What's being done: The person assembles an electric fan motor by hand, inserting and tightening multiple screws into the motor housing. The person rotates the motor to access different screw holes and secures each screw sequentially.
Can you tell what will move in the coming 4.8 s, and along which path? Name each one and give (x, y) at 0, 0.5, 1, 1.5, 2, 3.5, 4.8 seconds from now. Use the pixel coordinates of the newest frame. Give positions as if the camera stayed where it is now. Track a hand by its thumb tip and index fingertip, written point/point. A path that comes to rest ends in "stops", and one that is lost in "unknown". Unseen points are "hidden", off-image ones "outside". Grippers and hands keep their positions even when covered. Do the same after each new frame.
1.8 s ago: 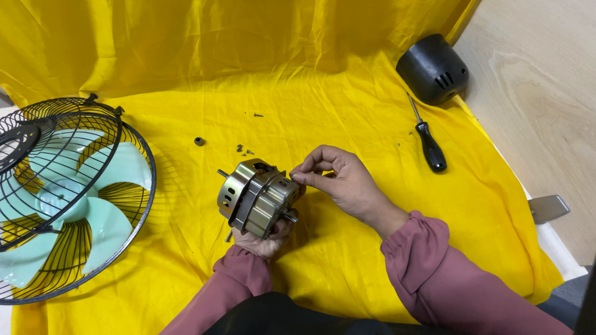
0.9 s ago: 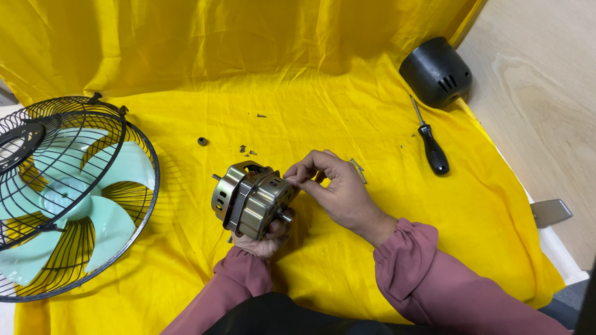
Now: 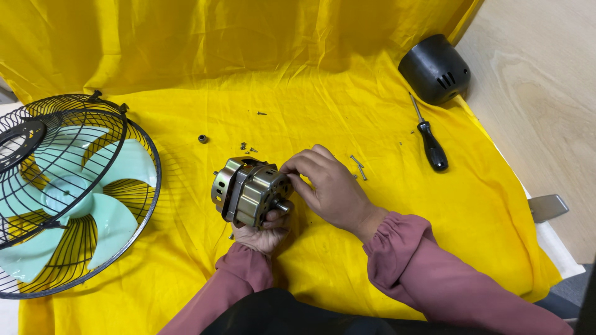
metal fan motor: (251, 193) (254, 193) (252, 195) (251, 194) (252, 198) (290, 177) (300, 158)
left hand: (247, 192)/(268, 184) (246, 194)/(268, 184) (244, 195)/(270, 182) (244, 194)/(273, 181) (242, 192)/(275, 177) (275, 162)/(296, 139) (327, 157)/(276, 151)
right hand: (289, 181)/(287, 173) (293, 183)/(286, 175) (292, 184)/(289, 172) (306, 189)/(288, 177) (287, 178)/(294, 178) (301, 191)/(293, 162) (306, 169)/(318, 134)

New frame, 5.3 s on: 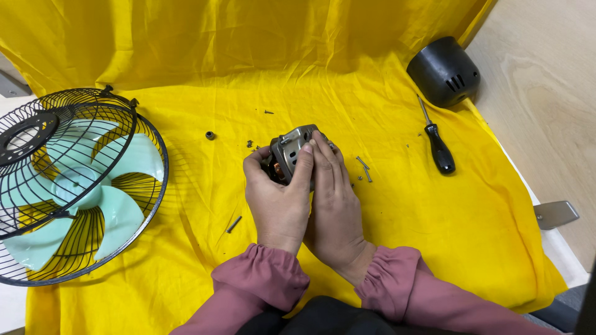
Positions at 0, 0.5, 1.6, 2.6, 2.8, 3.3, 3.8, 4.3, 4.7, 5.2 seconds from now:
metal fan motor: (296, 156) (289, 180) (296, 182) stops
small metal nut: hidden (334, 142) (311, 144) (308, 162) (306, 161) (307, 162) (307, 163) (310, 164) (313, 162) (317, 153)
left hand: (306, 148)/(272, 151) (298, 174)/(274, 165) (314, 180)/(291, 158) (317, 187)/(294, 167) (317, 185)/(294, 164) (314, 184)/(293, 166) (314, 185)/(293, 169) (315, 187)/(295, 164) (315, 187)/(292, 160) (315, 186)/(293, 157)
right hand: (293, 194)/(313, 141) (345, 141)/(343, 134) (316, 147)/(309, 145) (312, 167)/(318, 164) (310, 166)/(318, 165) (308, 162)/(314, 163) (314, 164)/(317, 165) (319, 169)/(316, 163) (320, 164)/(322, 160) (325, 158)/(320, 152)

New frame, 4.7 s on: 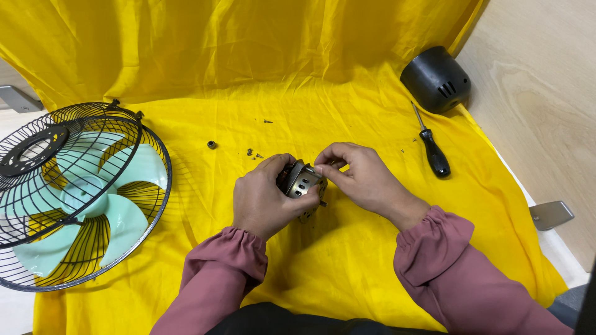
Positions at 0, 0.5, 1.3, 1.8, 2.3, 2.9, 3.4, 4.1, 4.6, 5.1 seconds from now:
metal fan motor: (298, 187) (299, 186) (298, 184) (286, 187) stops
small metal nut: (314, 167) (318, 159) (318, 164) (299, 173) (299, 172) hidden hidden hidden hidden hidden
left hand: (316, 192)/(294, 166) (316, 191)/(294, 163) (316, 192)/(296, 165) (302, 192)/(284, 167) stops
right hand: (321, 169)/(322, 166) (325, 164)/(321, 159) (325, 167)/(322, 164) (307, 177)/(305, 173) (305, 177)/(307, 172) (305, 178)/(308, 173) (305, 175)/(308, 173) (304, 173)/(305, 171) (301, 175)/(307, 175) (301, 174)/(306, 177)

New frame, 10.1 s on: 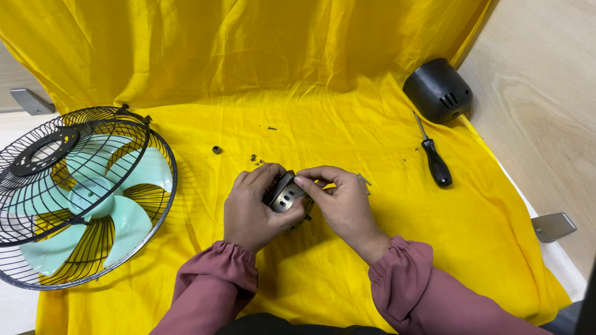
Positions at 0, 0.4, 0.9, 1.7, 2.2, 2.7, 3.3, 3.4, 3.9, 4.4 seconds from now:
left hand: (298, 202)/(282, 172) (300, 202)/(282, 171) (299, 201)/(282, 173) (299, 204)/(282, 174) (298, 204)/(282, 172) (298, 203)/(280, 172) (298, 204)/(281, 174) (298, 203)/(282, 174) (301, 205)/(282, 171) (308, 210)/(286, 178)

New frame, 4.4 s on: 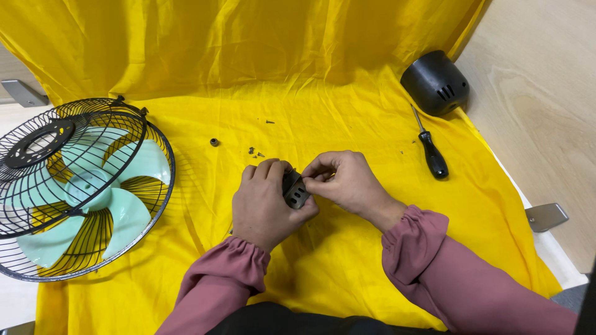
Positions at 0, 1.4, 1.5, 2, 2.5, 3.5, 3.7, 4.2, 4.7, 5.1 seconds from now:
metal fan motor: (289, 191) (273, 195) (274, 195) (273, 196) (276, 189) stops
small metal nut: hidden (283, 176) hidden hidden hidden (290, 164) stops
left hand: (308, 201)/(287, 169) (288, 192)/(267, 163) (288, 193)/(267, 163) (289, 194)/(269, 164) (293, 185)/(278, 165) stops
right hand: (308, 183)/(307, 177) (292, 177)/(290, 175) (289, 177)/(287, 175) (290, 175)/(285, 173) (293, 170)/(292, 167) (293, 161)/(295, 168) (291, 168)/(296, 173) (289, 164)/(300, 167) (294, 163)/(296, 170) (304, 168)/(290, 162)

